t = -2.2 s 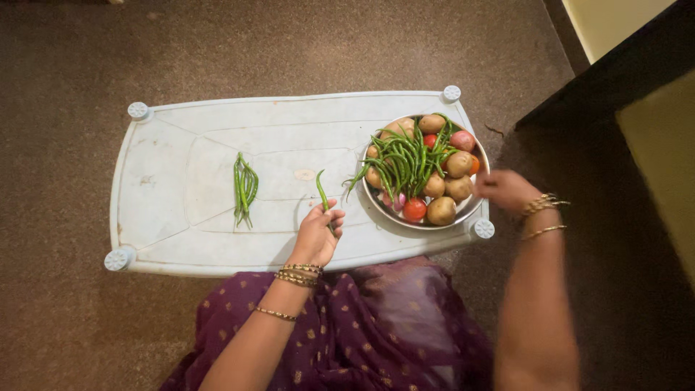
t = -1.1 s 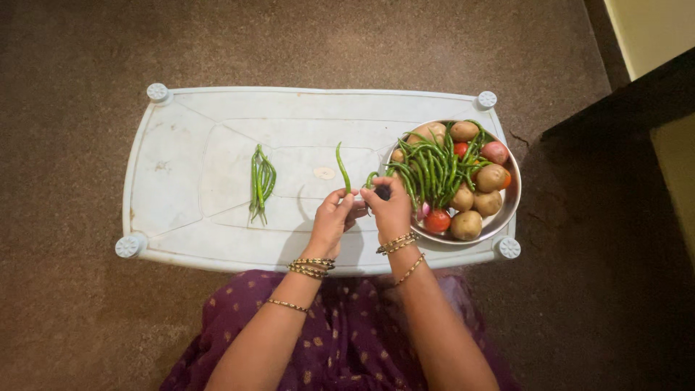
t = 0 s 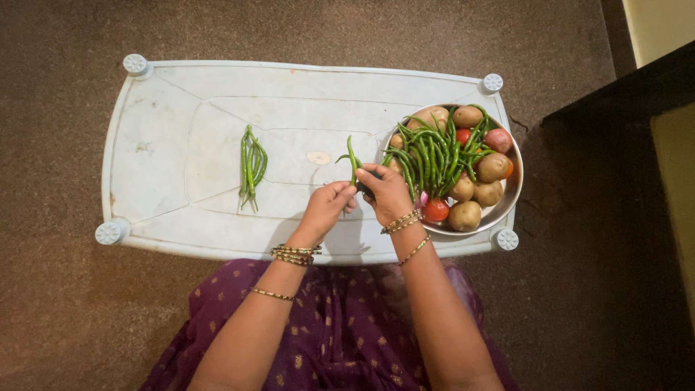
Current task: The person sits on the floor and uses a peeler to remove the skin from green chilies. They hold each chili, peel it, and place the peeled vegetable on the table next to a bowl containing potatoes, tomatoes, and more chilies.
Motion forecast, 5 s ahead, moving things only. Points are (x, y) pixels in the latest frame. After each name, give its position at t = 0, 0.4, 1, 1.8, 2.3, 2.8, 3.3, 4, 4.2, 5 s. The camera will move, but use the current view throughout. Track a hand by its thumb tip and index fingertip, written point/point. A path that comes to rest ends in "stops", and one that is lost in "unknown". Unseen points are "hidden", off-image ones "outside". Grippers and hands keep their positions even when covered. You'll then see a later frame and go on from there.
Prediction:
long straight green chili: (353, 160) (358, 163) (366, 156) (378, 164) (378, 197) (360, 165) (351, 155) (367, 158) (369, 195) (348, 157)
small black peeler: (367, 185) (363, 185) (361, 185) (361, 198) (365, 187) (368, 175) (345, 180) (363, 173) (381, 165) (341, 188)
left hand: (353, 189)/(359, 191) (349, 188)/(350, 186) (348, 192)/(350, 185) (355, 198)/(353, 197) (364, 211)/(359, 210) (351, 195)/(347, 196) (337, 192)/(334, 194) (353, 202)/(350, 203) (359, 208)/(355, 209) (334, 189)/(330, 185)
right hand: (361, 172)/(362, 169) (374, 168)/(364, 167) (360, 173)/(356, 168) (363, 169)/(361, 171) (384, 155)/(384, 162) (376, 160)/(372, 161) (340, 184)/(338, 185) (355, 171)/(355, 169) (369, 161)/(368, 159) (354, 171)/(343, 176)

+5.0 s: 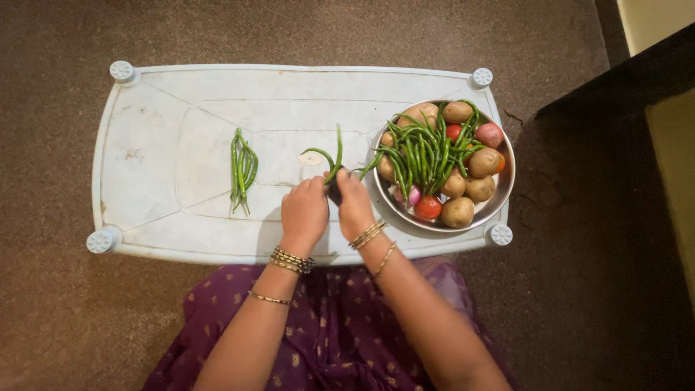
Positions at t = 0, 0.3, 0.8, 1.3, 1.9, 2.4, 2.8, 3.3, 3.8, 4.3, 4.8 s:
long straight green chili: (339, 155) (352, 158) (365, 192) (347, 162) (367, 161) (370, 190) (365, 171) (343, 154) (356, 192) (371, 193) (369, 182)
curved green chili: (325, 154) (337, 162) (362, 166) (331, 155) (355, 152) (351, 160) (349, 165) (326, 161) (351, 154) (343, 156) (335, 157)
small black peeler: (333, 187) (348, 175) (379, 161) (345, 183) (358, 177) (391, 158) (372, 171) (335, 181) (369, 168) (385, 164) (376, 172)
left hand: (325, 188)/(322, 185) (339, 197)/(337, 195) (351, 208)/(351, 209) (330, 190)/(325, 189) (345, 195)/(340, 197) (347, 206)/(344, 207) (343, 200)/(340, 197) (332, 196)/(330, 194) (350, 202)/(347, 205) (355, 210)/(350, 209) (354, 203)/(347, 204)
right hand: (346, 169)/(335, 174) (346, 174)/(340, 172) (374, 157)/(371, 147) (357, 161)/(345, 168) (352, 158)/(351, 159) (385, 147)/(379, 144) (385, 151)/(377, 146) (327, 180)/(320, 176) (361, 162)/(356, 158) (382, 153)/(377, 149) (391, 150)/(381, 145)

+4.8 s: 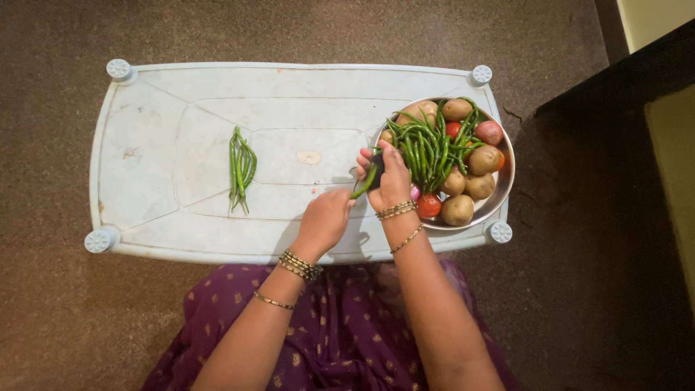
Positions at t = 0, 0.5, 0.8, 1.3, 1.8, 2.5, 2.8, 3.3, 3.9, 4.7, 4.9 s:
long straight green chili: (368, 180) (340, 151) (349, 158) (361, 184) (376, 185) (344, 157) (352, 154) (362, 152) (361, 191) (382, 180) (366, 168)
curved green chili: (334, 156) (326, 157) (331, 160) hidden hidden (324, 162) (331, 158) (342, 155) (354, 163) (370, 174) (351, 161)
small black peeler: (376, 171) (336, 192) (346, 178) (366, 171) (382, 165) hidden hidden hidden hidden (391, 163) (372, 169)
left hand: (353, 202)/(346, 203) (334, 186)/(331, 186) (336, 195)/(335, 191) (349, 198)/(345, 202) (353, 205)/(348, 207) (332, 199)/(329, 194) (337, 198)/(336, 195) (346, 197)/(343, 199) (353, 203)/(347, 207) (359, 208)/(352, 204) (350, 196)/(346, 191)
right hand: (390, 148)/(381, 143) (337, 167)/(330, 170) (337, 170)/(332, 168) (361, 157)/(358, 150) (391, 146)/(386, 141) (329, 178)/(323, 175) (338, 174)/(331, 171) (352, 164)/(346, 161) (366, 157)/(360, 152) (408, 141)/(398, 139) (390, 144)/(376, 145)

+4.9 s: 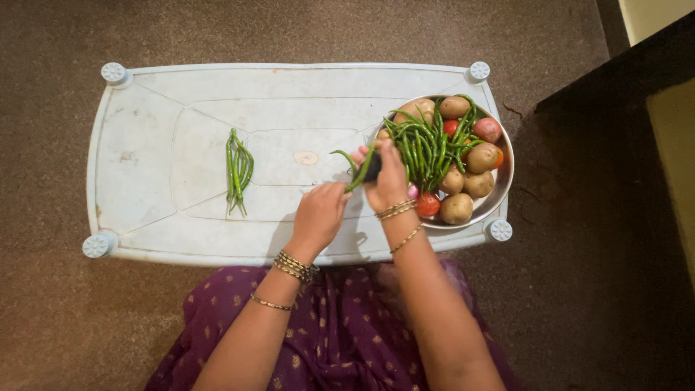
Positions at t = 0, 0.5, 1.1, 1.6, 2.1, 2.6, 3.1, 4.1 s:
long straight green chili: (365, 166) (345, 157) (366, 181) (372, 171) (335, 151) (350, 151) (354, 187) (370, 178)
curved green chili: (350, 160) (330, 157) (344, 162) (356, 166) (322, 157) (326, 158) (348, 149) (370, 160)
small black peeler: (371, 167) (339, 182) (370, 167) (380, 162) (330, 178) (347, 169) (367, 160) (380, 161)
left hand: (349, 195)/(344, 189) (331, 194)/(331, 193) (353, 201)/(345, 202) (352, 200)/(346, 200) (334, 194)/(330, 193) (340, 194)/(337, 193) (353, 198)/(343, 201) (354, 201)/(347, 202)
right hand: (389, 142)/(375, 144) (329, 171)/(327, 164) (369, 147)/(365, 141) (396, 142)/(386, 141) (322, 177)/(315, 172) (339, 166)/(333, 162) (357, 157)/(354, 151) (390, 145)/(381, 139)

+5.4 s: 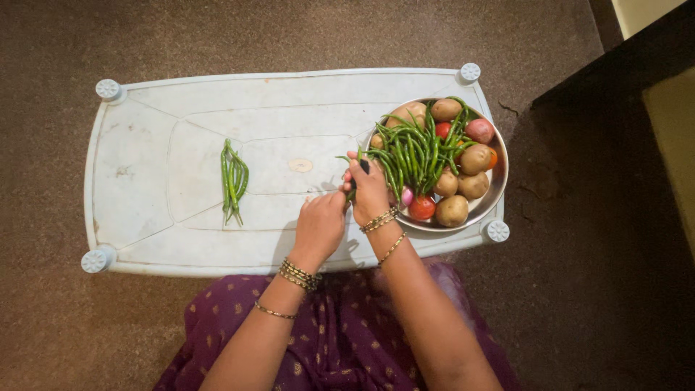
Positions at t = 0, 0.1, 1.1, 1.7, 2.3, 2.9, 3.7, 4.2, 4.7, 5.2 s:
long straight green chili: (358, 160) (357, 174) (339, 159) (351, 185) (354, 169) (334, 156) (348, 155) (352, 155) (357, 157) (354, 190)
curved green chili: (344, 159) (346, 158) (327, 158) (345, 154) (338, 166) (318, 164) (331, 162) (335, 160) (340, 158) (350, 155)
small black peeler: (363, 167) (366, 166) (336, 185) (361, 170) (369, 171) (335, 181) (348, 175) (352, 173) (357, 170) (365, 165)
left hand: (342, 203)/(340, 205) (344, 204)/(341, 206) (330, 192)/(328, 191) (341, 202)/(336, 205) (340, 200)/(335, 201) (328, 196)/(327, 195) (338, 202)/(334, 202) (339, 202)/(335, 204) stops
right hand: (351, 163)/(348, 156) (353, 162)/(350, 154) (348, 158)/(321, 170) (351, 159)/(346, 151) (392, 148)/(368, 154) (328, 178)/(322, 175) (338, 172)/(337, 162) (343, 168)/(341, 159) (348, 165)/(345, 156) (357, 160)/(353, 153)

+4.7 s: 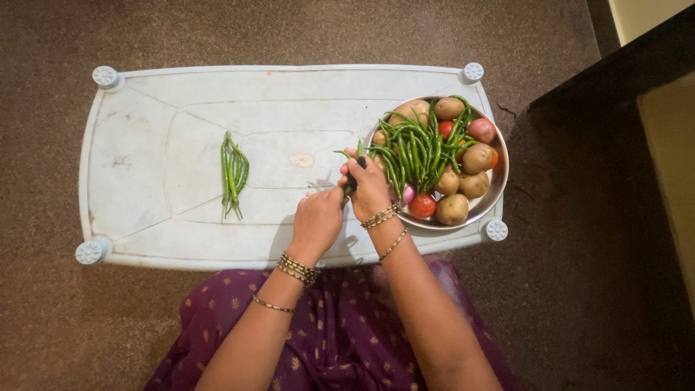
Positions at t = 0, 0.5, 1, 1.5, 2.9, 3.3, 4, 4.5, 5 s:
long straight green chili: (359, 153) (356, 186) (370, 190) (337, 159) (261, 156) (263, 168) (267, 173) (265, 185) (265, 185)
curved green chili: (342, 153) (353, 151) (359, 170) (321, 155) (247, 155) (245, 176) (251, 184) stops
small black peeler: (358, 166) (367, 161) (385, 159) (343, 178) hidden hidden hidden hidden hidden
left hand: (343, 198)/(338, 202) (345, 200)/(339, 204) (347, 207)/(344, 208) (327, 190)/(324, 187) (258, 181)/(253, 189) (254, 189)/(243, 190) (300, 204)/(288, 196) (329, 208)/(323, 196) (342, 199)/(339, 188)
right hand: (350, 161)/(346, 152) (358, 156)/(354, 149) (382, 144)/(376, 137) (349, 157)/(341, 152) (405, 149)/(415, 137) (379, 159)/(378, 151) (367, 175)/(364, 170) (368, 174)/(365, 172) (374, 167)/(372, 163)

